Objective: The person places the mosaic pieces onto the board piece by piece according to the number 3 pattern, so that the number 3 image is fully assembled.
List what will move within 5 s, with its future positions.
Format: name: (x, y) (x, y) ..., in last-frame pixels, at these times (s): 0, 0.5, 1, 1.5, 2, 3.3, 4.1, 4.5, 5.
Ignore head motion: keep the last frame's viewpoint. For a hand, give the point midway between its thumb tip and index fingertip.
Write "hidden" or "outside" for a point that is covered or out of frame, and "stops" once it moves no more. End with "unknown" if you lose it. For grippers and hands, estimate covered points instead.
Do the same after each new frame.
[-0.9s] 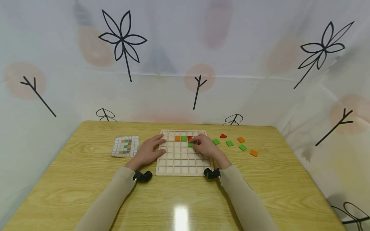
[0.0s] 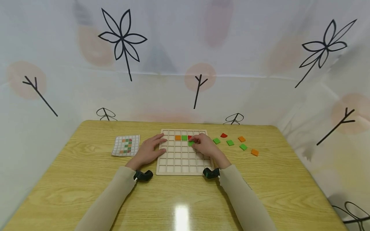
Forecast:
orange square mosaic tile: (255, 152) (255, 152) (255, 152) (254, 152) (254, 152) (243, 153) (211, 152) (205, 151) (198, 149)
right hand: (195, 144) (202, 140) (230, 141) (253, 148) (256, 153) (246, 153) (215, 153) (208, 152) (200, 150)

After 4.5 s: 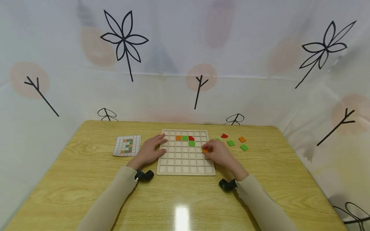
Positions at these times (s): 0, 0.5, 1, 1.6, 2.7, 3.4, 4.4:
orange square mosaic tile: (205, 151) (198, 149) (194, 149) stops
right hand: (209, 152) (201, 150) (197, 149) stops

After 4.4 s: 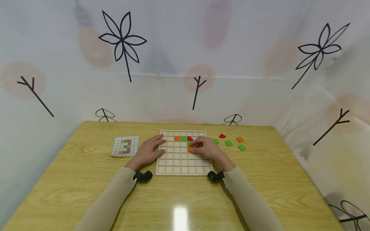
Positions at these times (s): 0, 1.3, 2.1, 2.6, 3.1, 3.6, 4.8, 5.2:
green square mosaic tile: (216, 141) (215, 140) (215, 143) (215, 144) (215, 143) (214, 143) (202, 147) (197, 148)
right hand: (195, 149) (216, 141) (218, 144) (218, 144) (218, 144) (218, 144) (205, 149) (199, 150)

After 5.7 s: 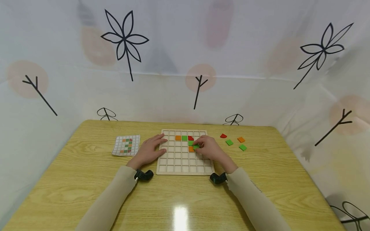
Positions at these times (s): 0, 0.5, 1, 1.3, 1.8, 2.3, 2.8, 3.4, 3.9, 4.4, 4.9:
green square mosaic tile: (196, 147) (188, 149) (186, 149) stops
right hand: (199, 149) (191, 150) (188, 150) (188, 150) (188, 150) (188, 151) (191, 147) (205, 143) (227, 143) (244, 145) (246, 148)

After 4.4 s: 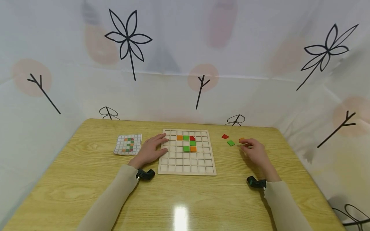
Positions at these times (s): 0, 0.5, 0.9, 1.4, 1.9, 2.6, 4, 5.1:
green square mosaic tile: (245, 148) (245, 148) (245, 148) (244, 148) (245, 149) (243, 149) (207, 151) (194, 154)
right hand: (246, 145) (248, 148) (248, 150) (248, 149) (248, 149) (247, 150) (209, 152) (199, 155)

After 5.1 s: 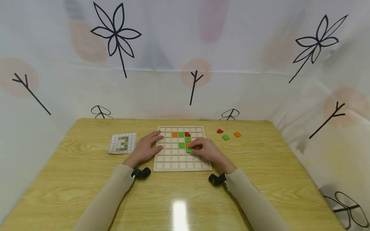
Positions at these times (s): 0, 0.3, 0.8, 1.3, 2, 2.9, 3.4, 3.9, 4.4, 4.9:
right hand: (194, 151) (195, 150) (195, 150) (195, 150) (202, 138) (225, 128) (223, 130) (224, 130) (222, 130) (216, 133)

